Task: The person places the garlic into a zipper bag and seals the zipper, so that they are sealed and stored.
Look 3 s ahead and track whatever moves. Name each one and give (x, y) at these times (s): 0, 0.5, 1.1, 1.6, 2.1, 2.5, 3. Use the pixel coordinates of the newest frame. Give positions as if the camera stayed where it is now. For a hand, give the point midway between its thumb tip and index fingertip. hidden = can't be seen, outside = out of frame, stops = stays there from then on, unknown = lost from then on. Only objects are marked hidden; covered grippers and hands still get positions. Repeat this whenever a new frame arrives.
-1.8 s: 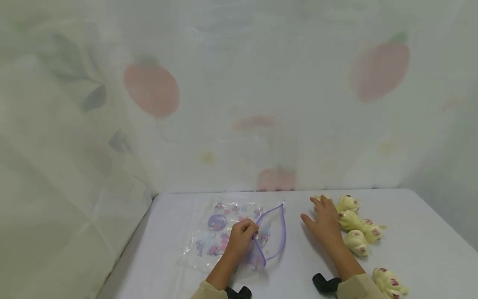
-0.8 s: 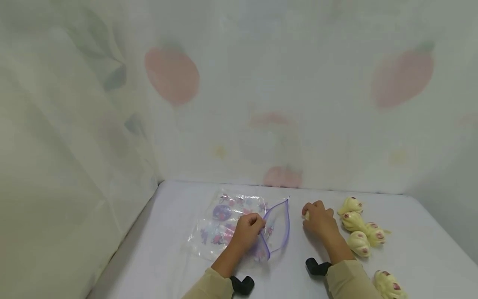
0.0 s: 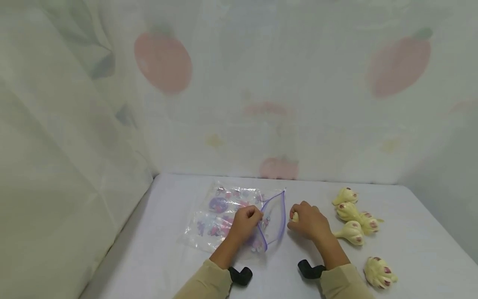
garlic bulb: (300, 217) (301, 210) (301, 207) (301, 207) (302, 208) (302, 204) (294, 205)
right hand: (288, 223) (291, 210) (290, 208) (291, 209) (292, 210) (291, 206) (281, 205)

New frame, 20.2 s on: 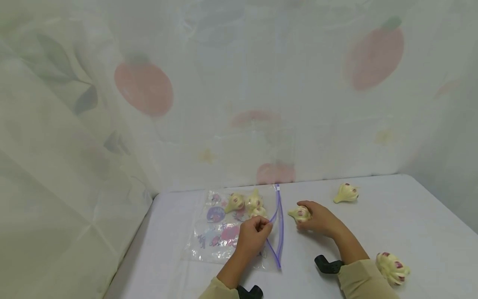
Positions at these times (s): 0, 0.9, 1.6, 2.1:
garlic bulb: (301, 214) (283, 221) stops
right hand: (293, 216) (273, 225) (274, 222) (270, 229)

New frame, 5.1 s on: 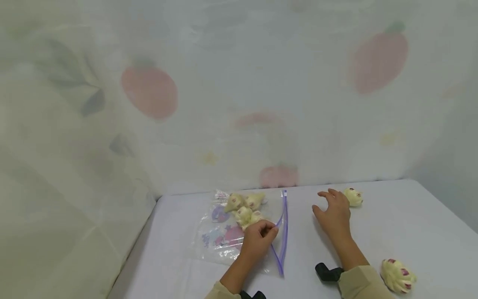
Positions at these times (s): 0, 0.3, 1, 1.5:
right hand: (313, 200) (320, 191) (326, 191) (332, 202)

